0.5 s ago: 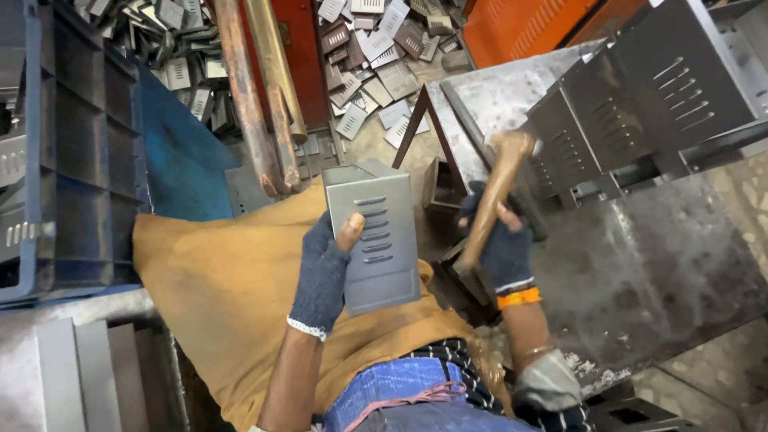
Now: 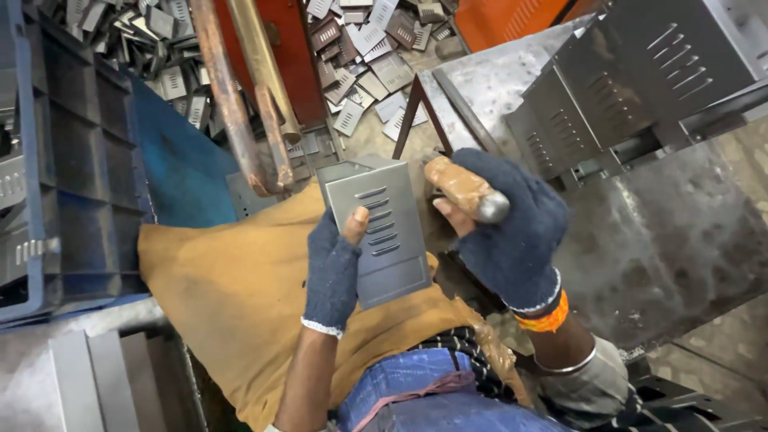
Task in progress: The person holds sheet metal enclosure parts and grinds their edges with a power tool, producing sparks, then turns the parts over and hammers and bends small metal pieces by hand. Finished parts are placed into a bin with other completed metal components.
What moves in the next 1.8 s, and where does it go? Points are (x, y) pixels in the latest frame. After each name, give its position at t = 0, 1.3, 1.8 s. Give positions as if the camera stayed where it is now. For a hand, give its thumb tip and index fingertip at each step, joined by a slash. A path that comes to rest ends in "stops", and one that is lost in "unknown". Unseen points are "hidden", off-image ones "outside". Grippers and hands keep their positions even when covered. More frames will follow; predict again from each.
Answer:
grey louvered sheet metal enclosure: (378, 233) (368, 237) (350, 249)
hammer with brown handle: (462, 188) (474, 208) (469, 124)
left hand: (360, 211)/(368, 201) (350, 227)/(360, 214) (318, 244)/(344, 237)
right hand: (436, 195)/(463, 159) (454, 159)/(440, 158) (465, 147)/(473, 121)

